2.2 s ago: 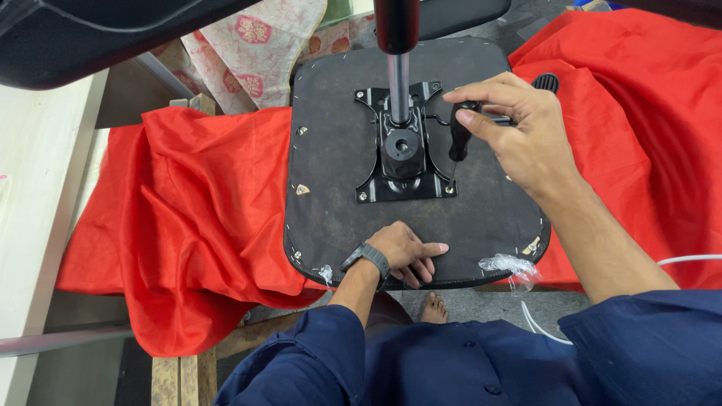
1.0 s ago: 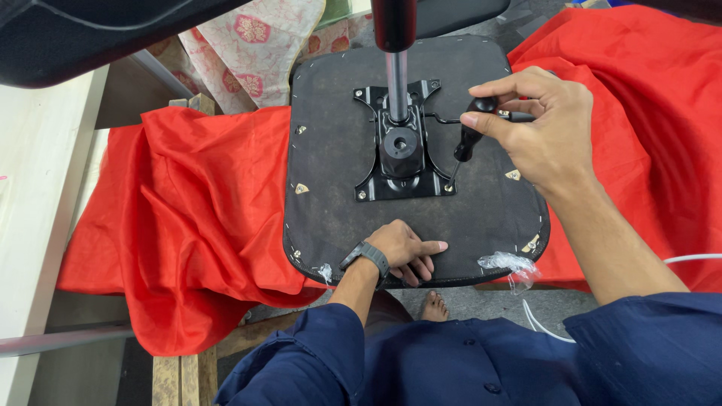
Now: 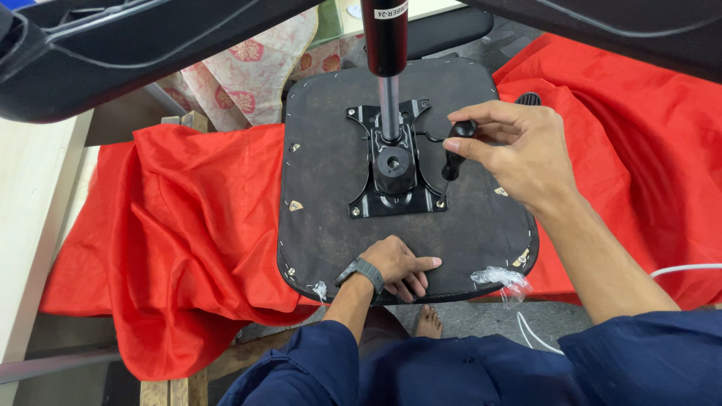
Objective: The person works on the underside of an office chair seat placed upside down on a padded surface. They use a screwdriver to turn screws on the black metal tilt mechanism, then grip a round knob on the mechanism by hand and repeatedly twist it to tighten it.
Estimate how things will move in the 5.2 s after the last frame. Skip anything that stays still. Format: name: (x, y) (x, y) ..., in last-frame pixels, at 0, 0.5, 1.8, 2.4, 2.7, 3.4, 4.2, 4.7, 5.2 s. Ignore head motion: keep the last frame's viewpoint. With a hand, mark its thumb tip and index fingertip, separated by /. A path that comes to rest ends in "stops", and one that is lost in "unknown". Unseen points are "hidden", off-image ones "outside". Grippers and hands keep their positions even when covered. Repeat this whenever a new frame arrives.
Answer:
black-handled screwdriver: (456, 155) (447, 153) (474, 164) (472, 163) (474, 160) (473, 161) (477, 164) (478, 166) (480, 172)
left hand: (439, 262)/(421, 284) (438, 261)/(420, 284) (438, 255)/(419, 277) (438, 255)/(419, 275) (438, 255)/(420, 275) (438, 253)/(421, 274) (437, 252)/(418, 271) stops
right hand: (450, 148)/(453, 119) (426, 157)/(434, 123) (476, 160)/(473, 133) (477, 161)/(469, 135) (474, 158)/(466, 134) (466, 156)/(473, 131) (474, 162)/(474, 132) (480, 166)/(479, 133) (489, 171)/(486, 136)

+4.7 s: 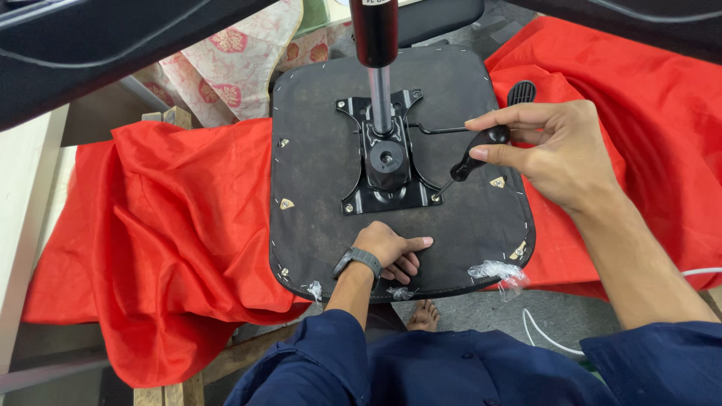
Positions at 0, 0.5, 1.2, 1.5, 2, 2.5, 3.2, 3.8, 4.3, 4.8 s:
black-handled screwdriver: (474, 156) (475, 162) (471, 156) (461, 150) stops
right hand: (476, 156)/(474, 121) (485, 161)/(482, 125) (473, 156)/(455, 122) (429, 138)/(449, 122) (436, 156)/(454, 122) (452, 164)/(435, 124) (448, 157)/(456, 113) (440, 153)/(449, 117) (443, 159)/(443, 117) (450, 153)/(453, 115)

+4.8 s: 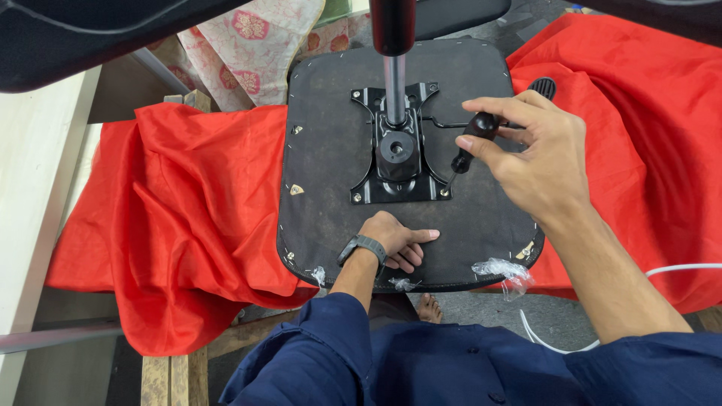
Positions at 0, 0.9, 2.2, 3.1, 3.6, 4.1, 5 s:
right hand: (464, 143)/(468, 104) (465, 144)/(465, 111) (458, 148)/(462, 118) (468, 153)/(477, 110) (478, 157)/(473, 116) (454, 150)/(459, 113) (462, 153)/(464, 115)

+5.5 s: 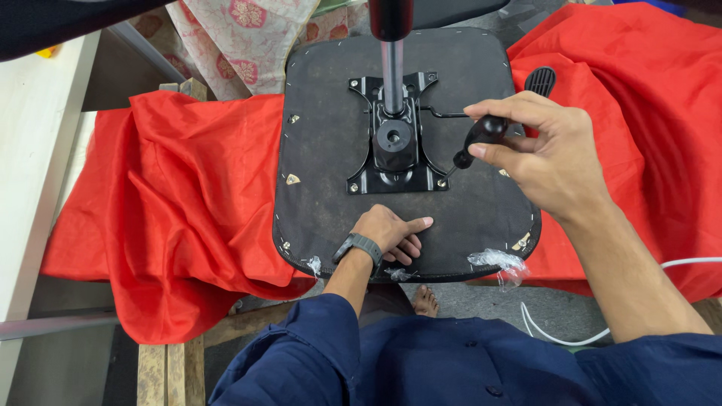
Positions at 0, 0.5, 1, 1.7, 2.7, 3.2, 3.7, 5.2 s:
black-handled screwdriver: (476, 142) (477, 138) (481, 141) (477, 134) (458, 138) (458, 138) (462, 140) (449, 133)
left hand: (430, 221)/(414, 246) (431, 220)/(414, 246) (427, 219)/(414, 246) (420, 222)/(411, 250) (415, 221)/(410, 247) (427, 238)/(399, 260) (428, 244)/(403, 261) (422, 236)/(403, 257)
right hand: (473, 152)/(469, 113) (465, 138)/(477, 96) (477, 143)/(482, 103) (465, 132)/(476, 89) (452, 140)/(456, 108) (451, 149)/(455, 104) (449, 139)/(460, 107) (442, 143)/(447, 93)

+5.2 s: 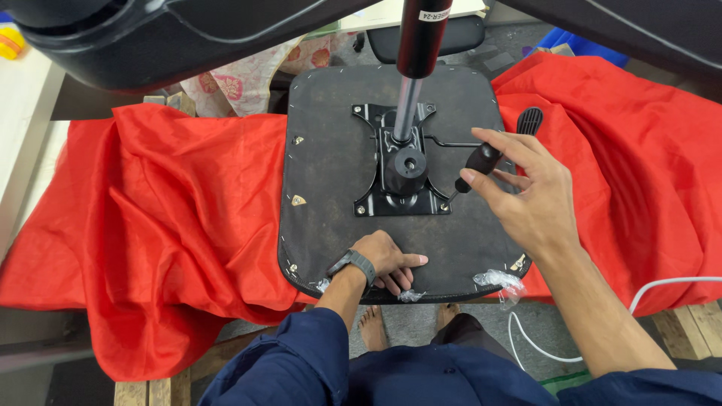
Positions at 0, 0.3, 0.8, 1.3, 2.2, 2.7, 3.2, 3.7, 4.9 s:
black-handled screwdriver: (475, 169) (469, 176) (427, 191) (340, 172) (332, 172) (334, 169) (334, 164) (341, 162) (358, 167)
left hand: (425, 260)/(406, 280) (426, 253)/(413, 275) (446, 215)/(435, 165) (362, 174)/(340, 141) (329, 140)/(327, 134) (353, 141)/(332, 153) (354, 132)/(344, 149) (350, 131)/(350, 136) (385, 140)/(378, 151)
right hand: (467, 178)/(475, 134) (458, 184)/(463, 145) (424, 202)/(427, 164) (409, 264)/(414, 242) (402, 276)/(402, 244) (402, 276)/(401, 246) (403, 276)/(403, 245) (402, 275)/(401, 245) (407, 272)/(450, 218)

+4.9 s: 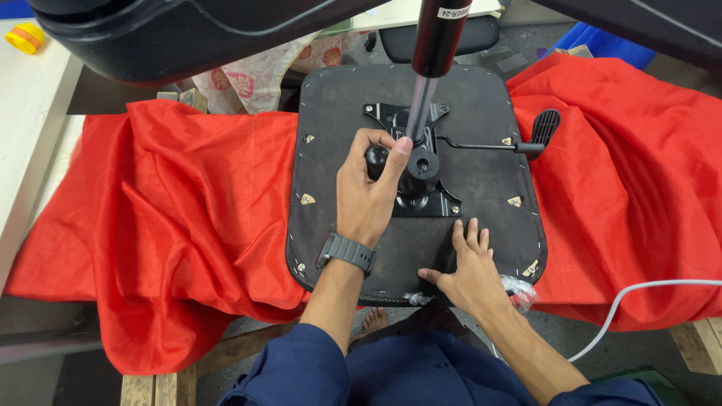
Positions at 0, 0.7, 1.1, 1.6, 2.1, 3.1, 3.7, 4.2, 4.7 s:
black-handled screwdriver: (376, 169) (371, 169) (361, 170) (363, 167) (361, 160) (364, 164) (354, 165) (352, 166) (370, 165)
left hand: (404, 143)/(395, 154) (398, 143)/(370, 159) (394, 140)/(385, 160) (395, 135)/(384, 159) (371, 135)/(377, 138) (395, 136)/(368, 152) (387, 134)/(376, 144) (367, 136)/(378, 141) (395, 143)/(370, 157)
right hand: (420, 275)/(463, 221) (423, 278)/(473, 217) (422, 282)/(476, 217) stops

